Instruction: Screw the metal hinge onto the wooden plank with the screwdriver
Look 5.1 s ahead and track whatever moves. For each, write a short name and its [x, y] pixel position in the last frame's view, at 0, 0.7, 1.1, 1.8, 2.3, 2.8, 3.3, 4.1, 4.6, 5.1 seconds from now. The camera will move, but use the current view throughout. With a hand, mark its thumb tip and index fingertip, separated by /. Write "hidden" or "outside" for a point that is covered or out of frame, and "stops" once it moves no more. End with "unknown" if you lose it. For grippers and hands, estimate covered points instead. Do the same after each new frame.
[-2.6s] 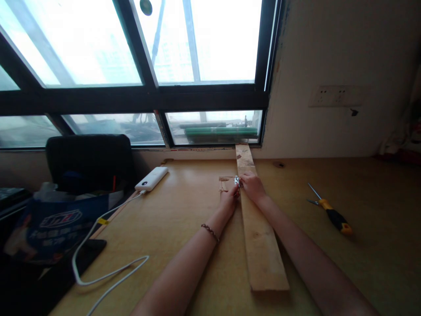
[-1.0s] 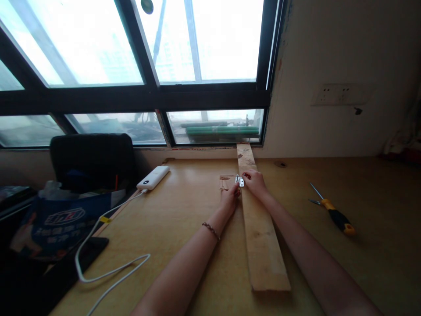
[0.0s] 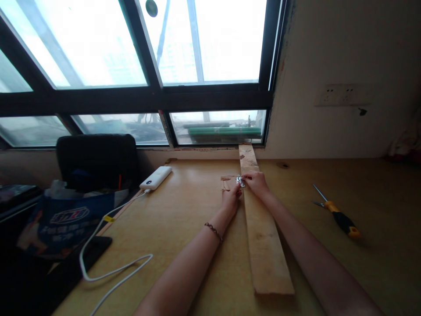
yellow and black screwdriver: [339, 216] [339, 216] [339, 216] [339, 216] [339, 216] [339, 216] [339, 216] [339, 216] [340, 212] [282, 142]
left hand: [241, 183]/[238, 182] [241, 183]/[239, 181] [241, 183]/[239, 180] [242, 184]/[241, 180] [242, 185]/[240, 183] [242, 186]/[240, 184] [242, 186]/[242, 183] [264, 207]/[263, 200] [351, 221]/[350, 225] [297, 140]/[289, 129]
right hand: [244, 177]/[240, 178] [245, 174]/[244, 176] [245, 175]/[245, 174] [247, 177]/[248, 178] [245, 178]/[246, 180] [244, 180]/[246, 182] [241, 194]/[240, 169] stops

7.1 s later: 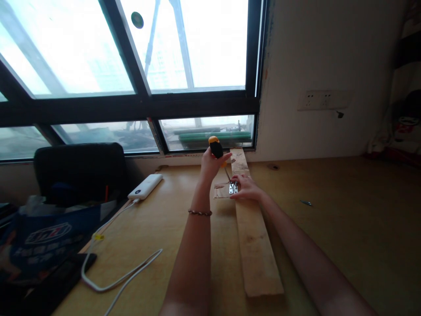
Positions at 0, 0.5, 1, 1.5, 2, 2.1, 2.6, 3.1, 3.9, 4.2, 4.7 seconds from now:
yellow and black screwdriver: [220, 154] [221, 153] [222, 154] [224, 154] [229, 154] [227, 154] [228, 154] [227, 156] [226, 155] [223, 153] [208, 149]
left hand: [229, 155]/[219, 154] [227, 158]/[220, 150] [233, 156]/[221, 149] [232, 161]/[223, 155] [235, 164]/[230, 154] [234, 163]/[230, 153] [237, 164]/[228, 157] [240, 162]/[229, 156] [235, 163]/[228, 147] [230, 161]/[224, 145] [216, 152]/[206, 141]

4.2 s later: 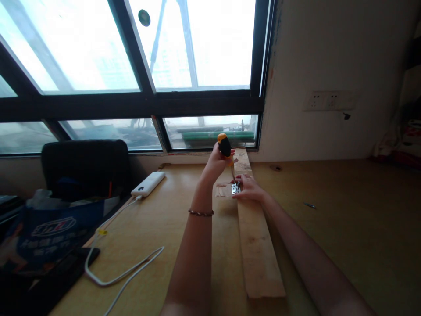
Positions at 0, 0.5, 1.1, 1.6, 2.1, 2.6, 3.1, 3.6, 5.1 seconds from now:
yellow and black screwdriver: [226, 153] [212, 148] [217, 150] [221, 152] [230, 152] [234, 152] [233, 154] [234, 153] [240, 157]
left hand: [234, 161]/[228, 144] [220, 151]/[210, 139] [224, 155]/[216, 144] [228, 157]/[221, 146] [237, 159]/[229, 148] [241, 161]/[235, 147] [243, 159]/[235, 150] [242, 161]/[235, 149] [248, 167]/[244, 161]

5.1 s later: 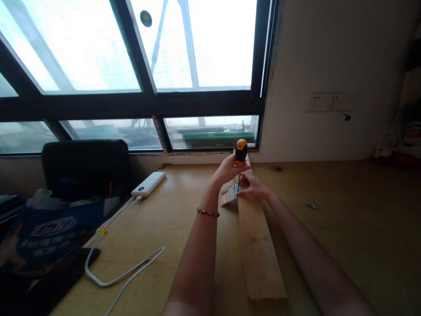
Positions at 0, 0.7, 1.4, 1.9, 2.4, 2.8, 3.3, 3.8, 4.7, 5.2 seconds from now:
yellow and black screwdriver: [241, 157] [237, 155] [240, 157] [237, 156] [238, 156] [243, 154] [260, 168] [299, 208] [294, 216] [295, 217]
left hand: [249, 167]/[245, 161] [244, 166]/[241, 158] [250, 168]/[246, 162] [243, 166]/[241, 157] [244, 165]/[237, 153] [247, 162]/[244, 143] [260, 166]/[267, 146] [290, 208]/[306, 193] [234, 212]/[241, 214] [235, 213]/[242, 214]
right hand: [238, 195]/[237, 177] [239, 195]/[237, 176] [238, 195]/[237, 178] [238, 195]/[238, 176] [238, 195]/[237, 176] [238, 195]/[238, 177] [258, 177]/[253, 179] unknown

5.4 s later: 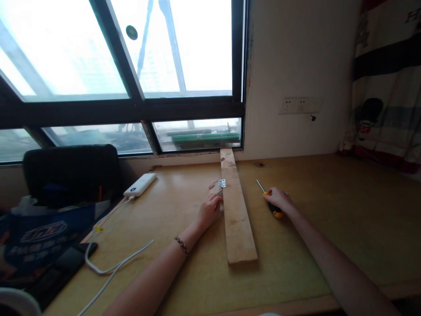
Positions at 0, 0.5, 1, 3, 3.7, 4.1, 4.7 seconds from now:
small metal screws: [287, 194] [283, 192] hidden hidden [223, 177] [222, 178] [226, 179]
left hand: [219, 203]/[225, 203] [222, 202]/[221, 198] [214, 190]/[215, 188] [220, 189]/[218, 189] stops
right hand: [264, 195]/[269, 195] [282, 194]/[281, 192] [281, 191]/[281, 191] [218, 180]/[219, 182] [222, 173]/[221, 176] [225, 175]/[223, 179] [225, 178]/[226, 178]

